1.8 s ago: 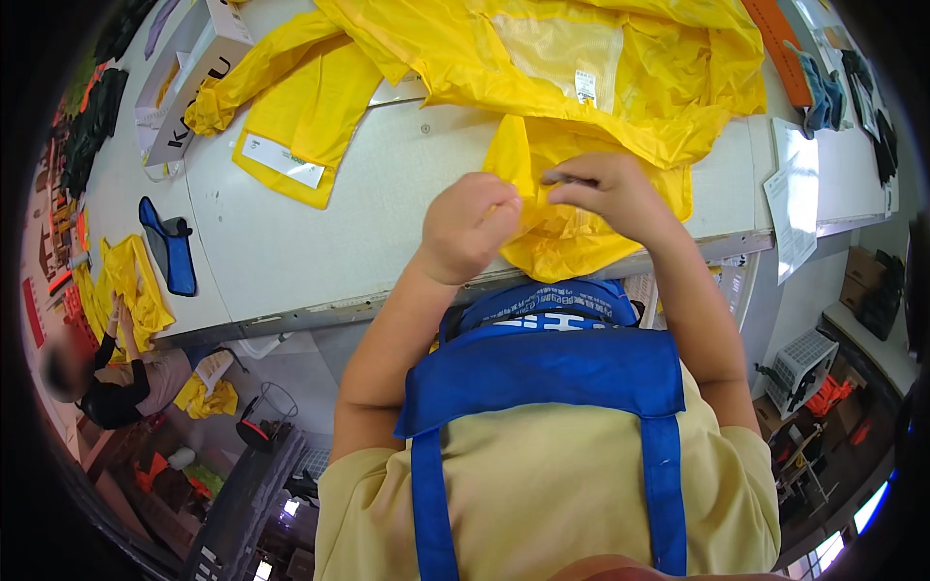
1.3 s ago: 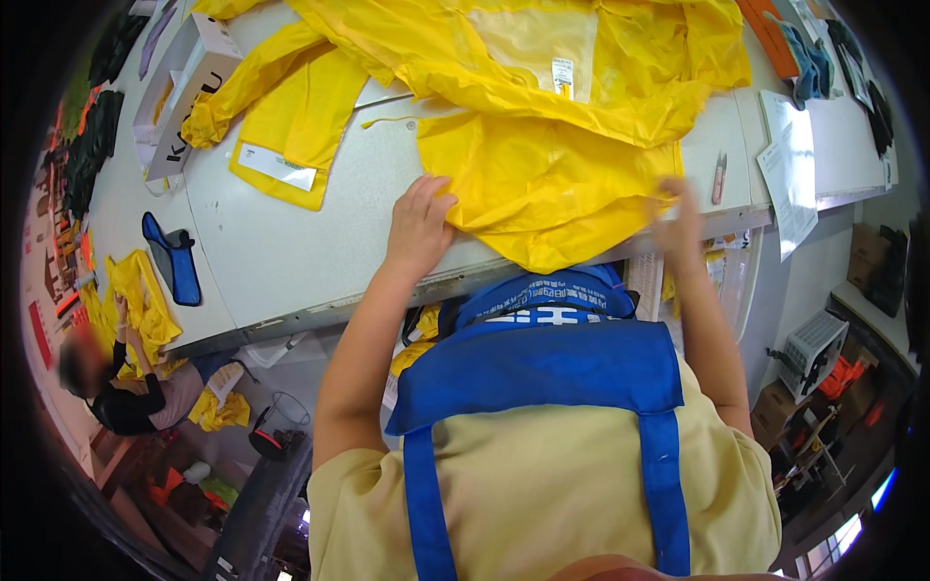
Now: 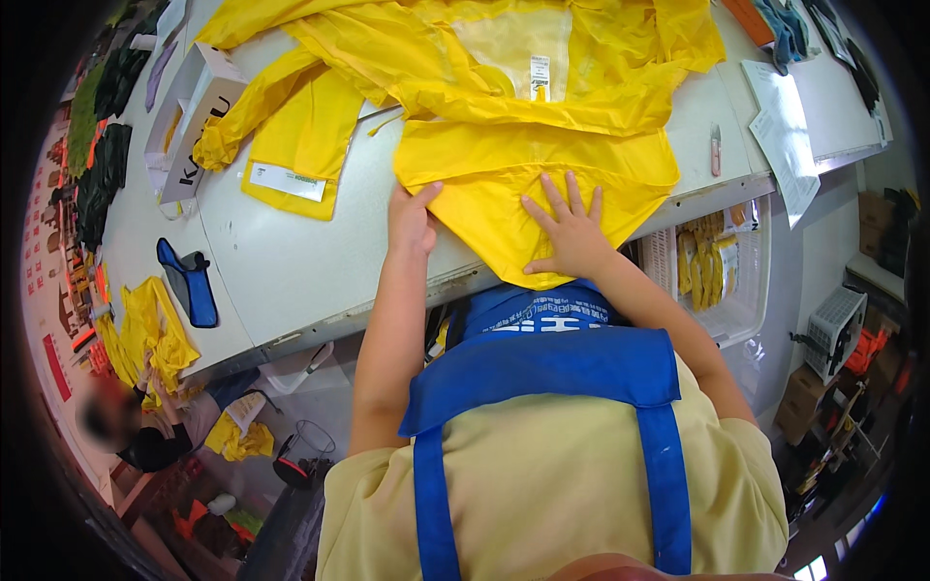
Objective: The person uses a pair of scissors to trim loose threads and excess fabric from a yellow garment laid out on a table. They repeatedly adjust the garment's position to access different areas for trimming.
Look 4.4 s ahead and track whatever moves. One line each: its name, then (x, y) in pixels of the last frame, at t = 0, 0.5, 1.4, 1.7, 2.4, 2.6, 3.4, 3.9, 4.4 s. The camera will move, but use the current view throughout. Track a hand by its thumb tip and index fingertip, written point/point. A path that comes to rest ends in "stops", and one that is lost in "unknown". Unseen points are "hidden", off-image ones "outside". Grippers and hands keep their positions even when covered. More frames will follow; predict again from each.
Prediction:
yellow rain jacket: (509, 73) (517, 72) (520, 69) (520, 76) (517, 60) (514, 52) (510, 38) (508, 28) (516, 27)
left hand: (440, 184)/(430, 166) (536, 199)/(551, 177) (550, 175)/(567, 142) (559, 224)/(575, 173) (558, 226)/(564, 202) (549, 221)/(552, 206) (544, 167)/(543, 157) (548, 166)/(547, 141) (551, 126)/(544, 124)
right hand: (532, 269)/(528, 200) (649, 197)/(680, 183) (582, 180)/(574, 167) (607, 157)/(593, 122) (572, 183)/(590, 165) (574, 198)/(578, 168) (570, 151)/(573, 118) (569, 141)/(573, 107) (570, 144)/(579, 114)

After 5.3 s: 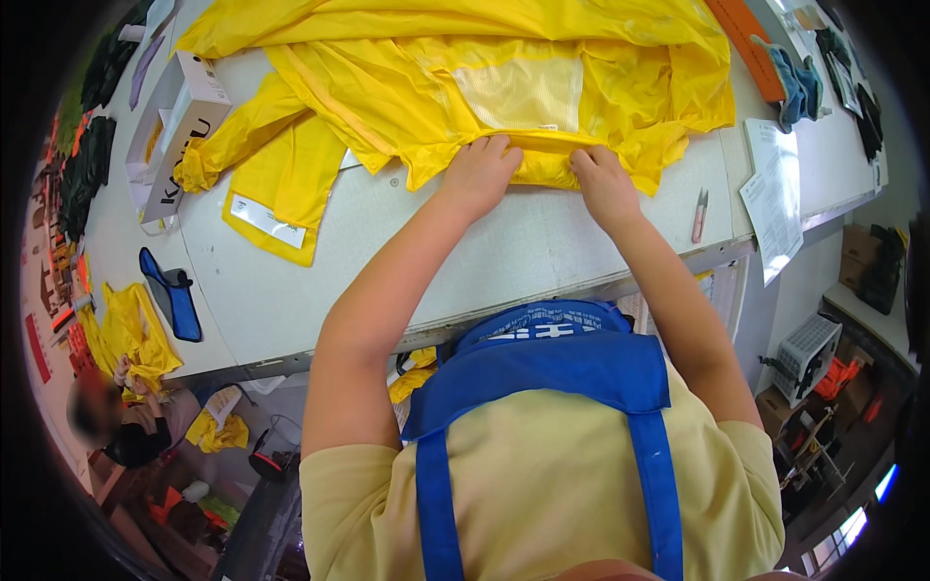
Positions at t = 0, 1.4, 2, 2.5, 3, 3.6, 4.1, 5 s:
yellow rain jacket: (509, 76) (510, 101) (519, 104) (517, 105) (516, 105) (512, 105) (517, 104) (523, 109)
left hand: (516, 173)/(515, 157) (575, 213)/(579, 193) (584, 228)/(590, 219) (586, 235)/(586, 224) (582, 236)/(590, 229) (601, 237)/(592, 231) (593, 232)/(587, 227) (429, 183)/(417, 168)
right hand: (575, 173)/(579, 163) (594, 209)/(601, 188) (617, 220)/(610, 214) (610, 221)/(607, 214) (608, 227)/(609, 219) (612, 235)/(615, 228) (611, 238)/(618, 233) (677, 208)/(683, 200)

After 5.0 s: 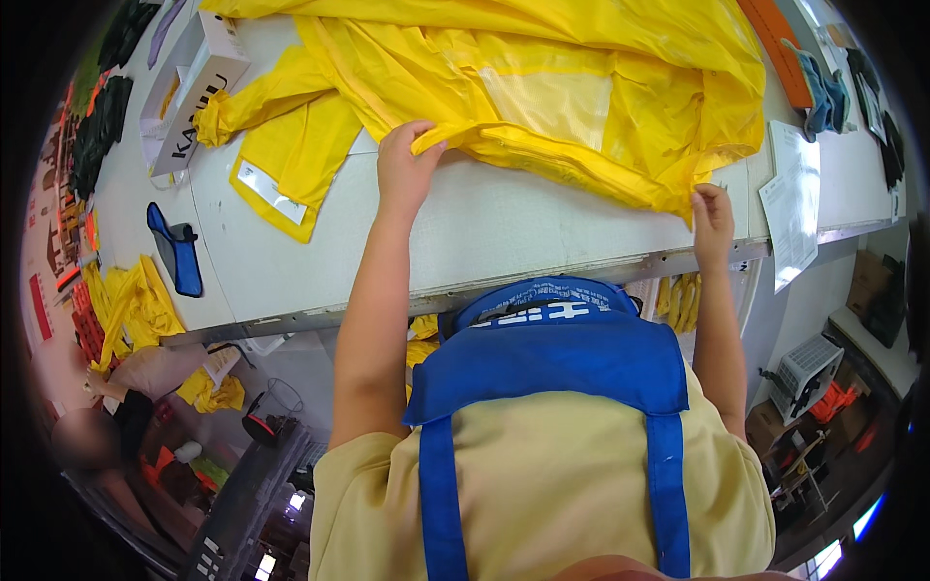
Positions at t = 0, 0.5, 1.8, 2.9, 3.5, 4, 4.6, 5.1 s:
yellow rain jacket: (545, 80) (530, 79) (494, 77) (480, 70) (488, 70) (486, 69) (478, 67) (478, 70)
small pink-handled thread snips: (730, 215) (734, 217) hidden (454, 130) (459, 129) (449, 140) (446, 103) (457, 141)
left hand: (443, 146)/(432, 130) (424, 161)/(419, 138) (421, 172)/(417, 152) (425, 178)/(420, 154) (429, 179)/(424, 155) (404, 161)/(434, 166) (396, 161)/(427, 161) (381, 163)/(420, 158)
right hand: (695, 199)/(701, 191) (726, 216)/(727, 217) (465, 163)/(455, 146) (445, 154)/(444, 126) (435, 159)/(426, 134) (429, 163)/(435, 151) (440, 114)/(436, 122) (459, 160)/(448, 133)

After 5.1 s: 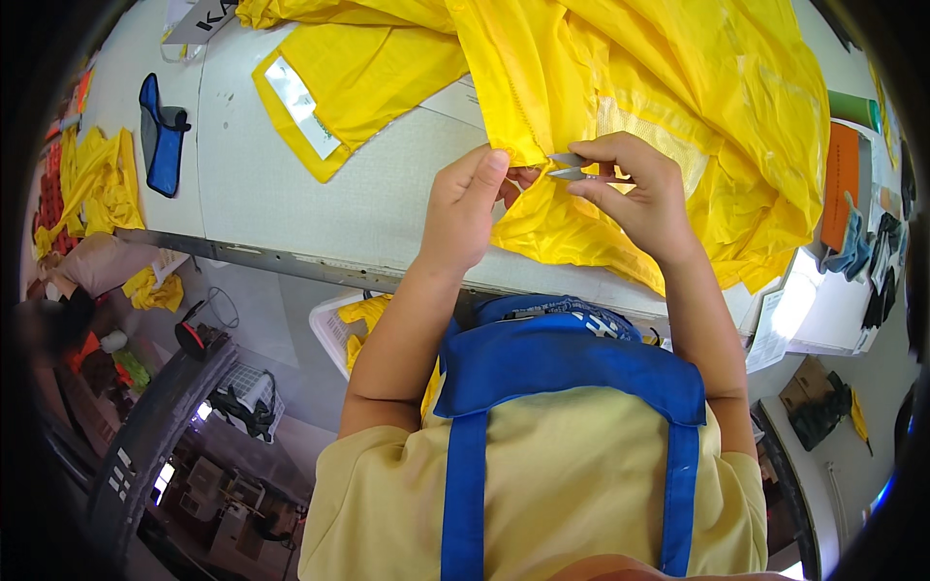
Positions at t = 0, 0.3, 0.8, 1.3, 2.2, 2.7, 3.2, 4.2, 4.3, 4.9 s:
yellow rain jacket: (651, 116) (653, 114) (655, 115) (654, 113) (646, 116) (667, 138) (737, 211) (714, 213) (713, 211) (721, 220)
small pink-handled thread snips: (589, 170) (593, 166) (583, 167) (581, 161) (732, 268) (766, 301) (771, 351) (729, 376) stops
left hand: (493, 149)/(533, 162) (496, 150)/(534, 162) (499, 151)/(536, 164) (509, 153)/(538, 170) (429, 169)/(433, 154) (698, 314)/(729, 274) (701, 347)/(738, 299) (694, 353)/(722, 323) (693, 352)/(721, 323) (697, 358)/(731, 337)
right hand: (577, 188)/(579, 153) (582, 182)/(586, 149) (572, 181)/(579, 153) (578, 175)/(577, 146) (781, 269)/(780, 260) (763, 286)/(754, 284) (761, 330)/(766, 311) (717, 379)/(737, 370) stops

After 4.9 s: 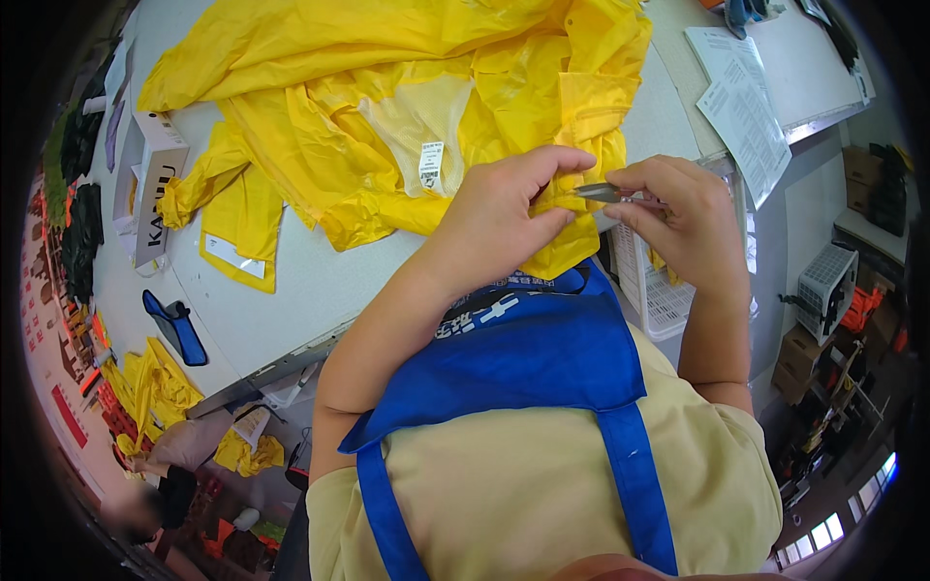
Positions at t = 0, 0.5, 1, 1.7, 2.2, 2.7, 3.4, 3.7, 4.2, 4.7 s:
yellow rain jacket: (411, 94) (404, 96) (403, 97) (403, 95) (391, 74) (399, 22) (350, 24) (340, 36) (231, 109) (269, 161)
small pink-handled thread snips: (618, 196) (617, 195) (614, 194) (607, 189) (615, 132) (498, 111) (377, 108) (398, 47) (251, 159) (297, 160)
white KANIU cardboard box: (148, 189) (148, 189) (148, 189) (148, 189) (148, 189) (148, 189) (145, 201) (145, 213) (134, 207) (134, 207)
left hand: (565, 213)/(584, 160) (567, 214)/(583, 160) (562, 216)/(583, 159) (560, 206)/(585, 151) (521, 180)/(515, 105) (253, 167)/(225, 188) (170, 157)/(149, 162) (167, 163)/(150, 173) (227, 242)/(212, 245) (307, 282)/(297, 241)
right hand: (621, 212)/(624, 183) (613, 212)/(617, 182) (613, 212)/(617, 181) (607, 204)/(609, 176) (602, 147)/(595, 122) (792, 94)/(787, 93) (383, 118)/(374, 81) (401, 54)/(392, 41) (252, 180)/(252, 168) (310, 168)/(280, 176)

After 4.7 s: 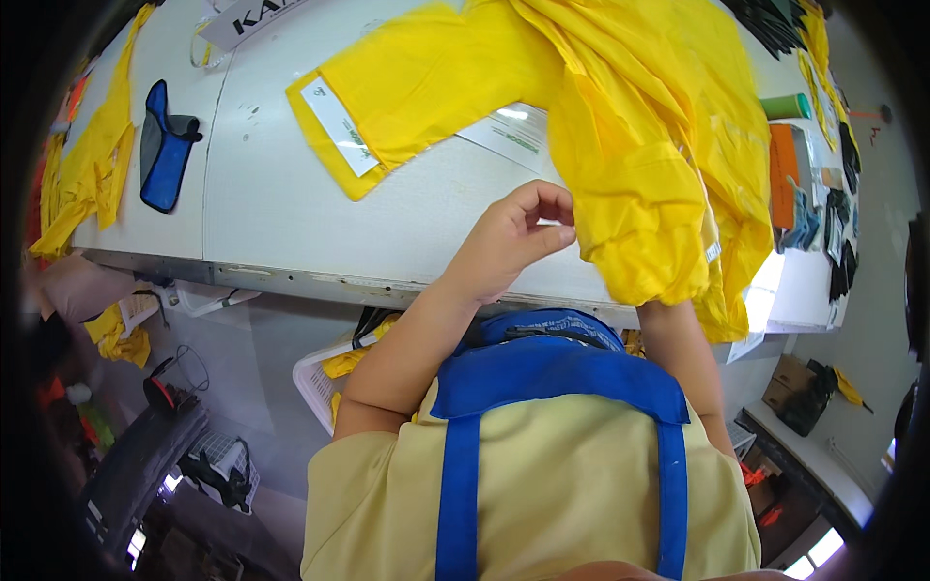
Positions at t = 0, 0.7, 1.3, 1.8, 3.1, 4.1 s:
yellow rain jacket: (661, 145) (733, 187) (669, 97) (694, 51) (575, 128) (545, 173)
small pink-handled thread snips: (621, 145) (718, 258) (576, 89) hidden hidden (697, 297)
left hand: (566, 239)/(573, 196) (670, 231)/(666, 179) (605, 204)/(596, 183) outside/(490, 18) (569, 226)/(560, 163) (515, 206)/(517, 189)
right hand: (669, 180)/(642, 155) (707, 247)/(695, 234) (579, 93)/(593, 84) (730, 135)/(724, 121) (783, 49)/(781, 42) (695, 294)/(695, 283)

